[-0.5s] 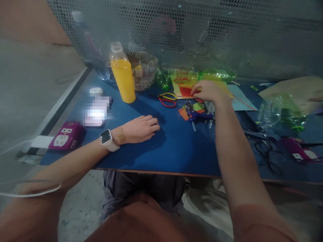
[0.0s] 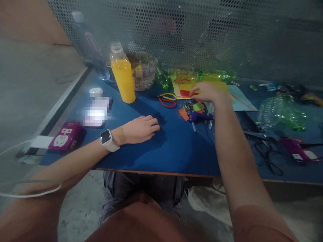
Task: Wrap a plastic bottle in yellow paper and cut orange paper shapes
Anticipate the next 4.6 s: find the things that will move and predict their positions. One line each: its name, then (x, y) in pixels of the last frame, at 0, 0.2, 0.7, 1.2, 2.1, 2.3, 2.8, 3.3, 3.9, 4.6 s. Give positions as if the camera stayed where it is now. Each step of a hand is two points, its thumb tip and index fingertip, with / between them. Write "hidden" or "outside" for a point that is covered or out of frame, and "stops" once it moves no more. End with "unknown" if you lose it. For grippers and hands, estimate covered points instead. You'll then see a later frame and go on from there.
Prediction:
orange paper sheet: (186, 93) (186, 93) (186, 93) (186, 93) (189, 88) (190, 86) (195, 85) (203, 81) (238, 49) (139, 140)
left hand: (154, 133)/(156, 131) (154, 133)/(156, 131) (154, 133)/(156, 131) (154, 133)/(156, 131) (154, 133)/(156, 131) (154, 133)/(156, 131) (154, 133)/(156, 131) (154, 133)/(156, 131) (153, 133)/(156, 131) (135, 88)/(146, 94)

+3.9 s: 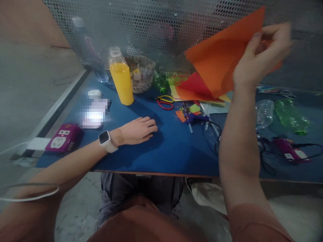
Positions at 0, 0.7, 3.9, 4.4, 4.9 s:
orange paper sheet: (230, 55) (140, 139) (148, 89) (149, 127) (140, 126)
red and yellow scissors: (163, 101) (163, 101) hidden hidden (188, 105)
left hand: (151, 134)/(154, 133) (133, 90)/(144, 96) (125, 89)/(129, 87) (138, 112)/(140, 110) (134, 109)/(138, 106)
right hand: (260, 35)/(252, 36) (192, 92)/(181, 97) unknown

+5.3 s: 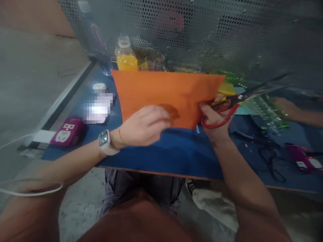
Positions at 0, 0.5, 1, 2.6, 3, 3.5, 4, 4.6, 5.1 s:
orange paper sheet: (164, 96) (169, 87) (141, 63) (101, 42) (101, 49) (108, 55) stops
red and yellow scissors: (233, 102) (237, 100) (224, 100) (182, 117) (176, 119) (178, 119) (179, 116) stops
left hand: (158, 128)/(169, 126) (168, 133)/(169, 117) (153, 129)/(154, 120) (138, 87)/(147, 108) (146, 94)/(151, 111) (149, 97)/(155, 112) (150, 97)/(157, 111) (151, 96)/(157, 108) (149, 97)/(156, 111)
right hand: (198, 105)/(213, 105) (206, 98)/(217, 102) (197, 103)/(206, 106) (171, 116)/(172, 120) (167, 119)/(169, 125) (170, 117)/(170, 124) (170, 116)/(171, 123) stops

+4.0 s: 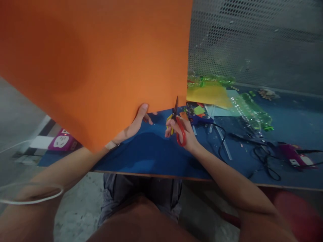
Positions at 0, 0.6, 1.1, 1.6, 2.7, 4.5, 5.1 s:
orange paper sheet: (107, 62) (106, 61) (105, 62) (105, 61) (157, 62) hidden hidden
red and yellow scissors: (176, 119) (175, 119) (174, 119) (174, 119) (178, 119) (179, 121) (181, 128)
left hand: (147, 101)/(154, 115) (149, 101)/(155, 112) (146, 101)/(154, 115) (148, 101)/(154, 114) (151, 107)/(155, 112) unknown

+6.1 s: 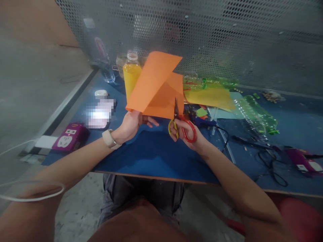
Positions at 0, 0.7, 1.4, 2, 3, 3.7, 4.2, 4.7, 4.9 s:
orange paper sheet: (155, 84) (167, 89) (157, 85) (133, 70) (131, 67) (134, 66) (137, 63) (141, 62) (143, 63)
left hand: (148, 101)/(153, 108) (154, 113)/(159, 117) (151, 106)/(156, 114) (148, 101)/(149, 99) (149, 102)/(152, 104) (150, 101)/(152, 100) (147, 99)/(148, 102) (148, 99)/(147, 106) (149, 102)/(149, 101)

